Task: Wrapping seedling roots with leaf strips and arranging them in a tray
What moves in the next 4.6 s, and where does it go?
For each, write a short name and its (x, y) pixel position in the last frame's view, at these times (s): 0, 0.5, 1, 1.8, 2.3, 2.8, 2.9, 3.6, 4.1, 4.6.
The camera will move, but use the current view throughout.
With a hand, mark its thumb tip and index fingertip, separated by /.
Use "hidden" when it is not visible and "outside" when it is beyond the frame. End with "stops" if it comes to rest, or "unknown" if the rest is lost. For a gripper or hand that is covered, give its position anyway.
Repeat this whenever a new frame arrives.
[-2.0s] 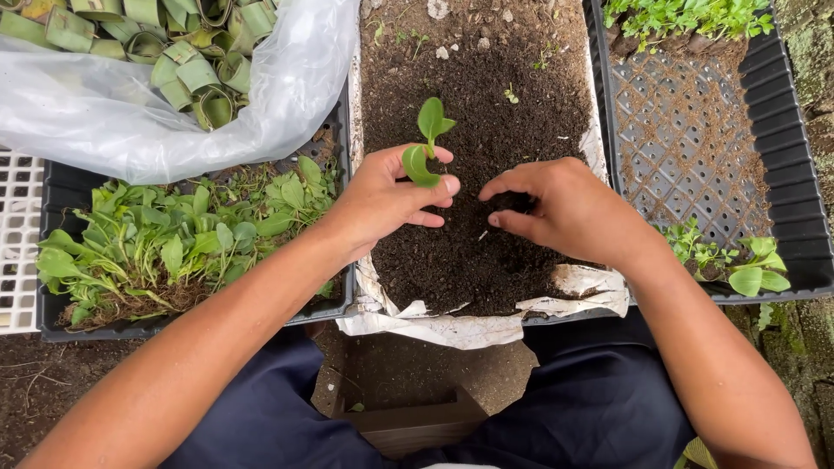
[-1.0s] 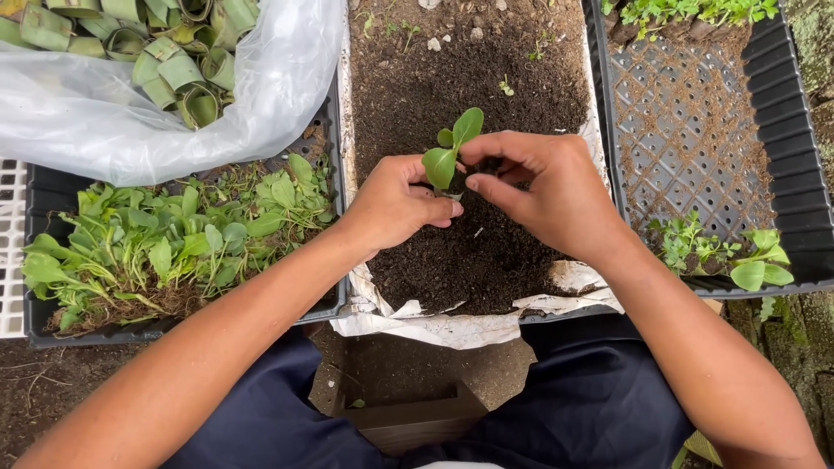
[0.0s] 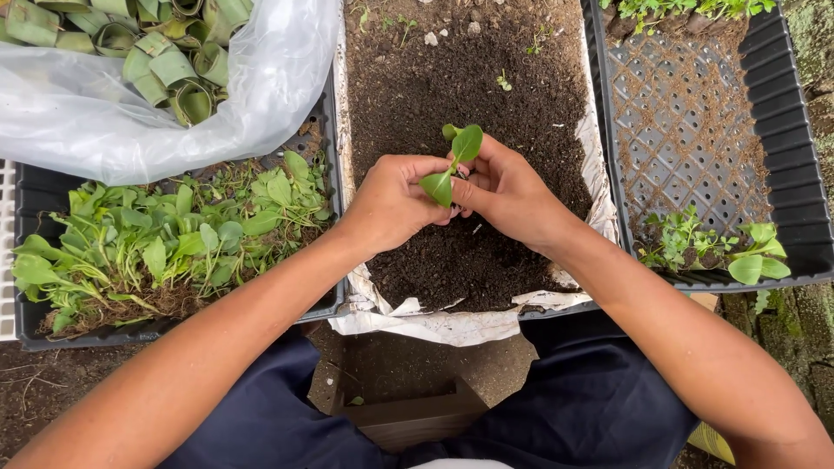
right hand: (436, 174)/(441, 161) (442, 180)/(438, 163) (454, 173)/(439, 161) (449, 186)/(437, 166) (450, 175)/(436, 162) (472, 221)/(464, 203) (484, 232)/(472, 221) (504, 189)/(493, 166) (438, 175)/(440, 165) (433, 182)/(437, 169)

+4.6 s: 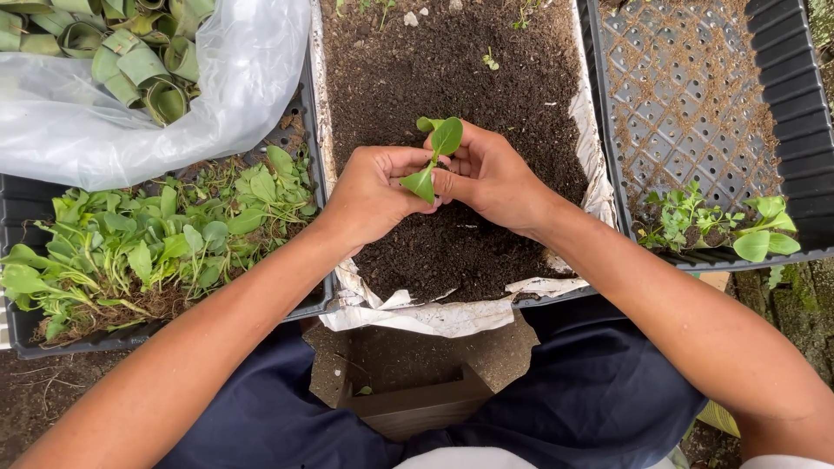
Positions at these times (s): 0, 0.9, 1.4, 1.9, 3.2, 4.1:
right hand: (417, 171)/(421, 157) (436, 167)/(419, 148) (441, 164)/(419, 152) (437, 176)/(419, 152) (430, 166)/(417, 149) (463, 152)/(442, 124)

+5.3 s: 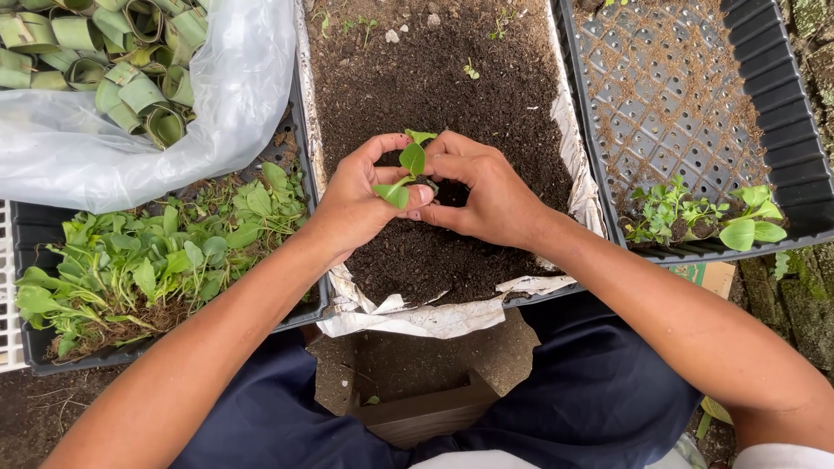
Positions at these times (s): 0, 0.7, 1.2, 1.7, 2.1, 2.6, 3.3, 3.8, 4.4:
green seedling in a leaf-strip wrap: (412, 179) (422, 190) (424, 191) (425, 188) (421, 181) stops
left hand: (435, 195)/(419, 145) (444, 207)/(424, 151) (446, 211)/(427, 153) (442, 201)/(416, 150) (440, 188)/(408, 145) (441, 177)/(407, 136) (435, 180)/(410, 143) (414, 176)/(410, 143) (417, 176)/(411, 144)
right hand: (413, 207)/(407, 182) (409, 231)/(404, 194) (408, 228)/(404, 196) (407, 218)/(405, 187) (401, 212)/(400, 174) (408, 181)/(400, 166) (410, 199)/(407, 175) (411, 202)/(405, 167) (408, 208)/(400, 169)

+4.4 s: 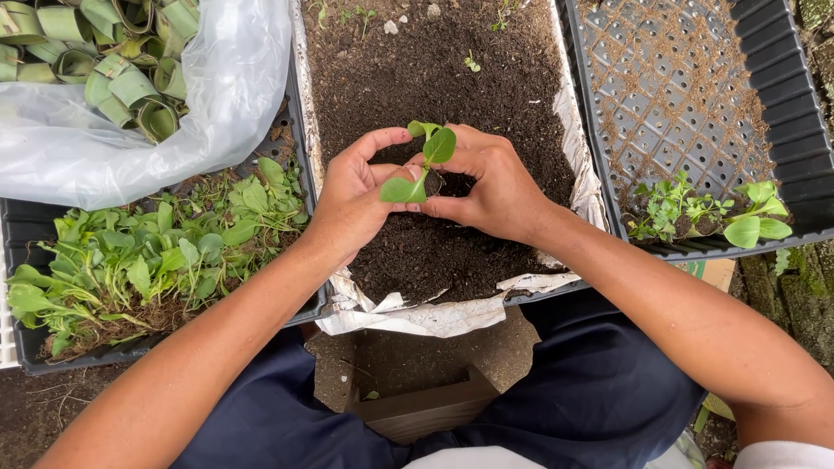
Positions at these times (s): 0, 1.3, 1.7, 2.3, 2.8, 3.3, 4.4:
green seedling in a leaf-strip wrap: (424, 173) (407, 165) (456, 143) outside (804, 198) (799, 192) (788, 206)
left hand: (418, 171)/(412, 139) (429, 177)/(401, 129) (426, 203)/(411, 134) (423, 192)/(412, 138) (425, 199)/(415, 144) (428, 201)/(417, 145) (431, 210)/(423, 152)
right hand: (409, 204)/(401, 165) (416, 192)/(417, 161) (464, 176)/(467, 135) (822, 207)/outside (825, 217)/(801, 198) (812, 203)/(801, 198) outside/(794, 197)

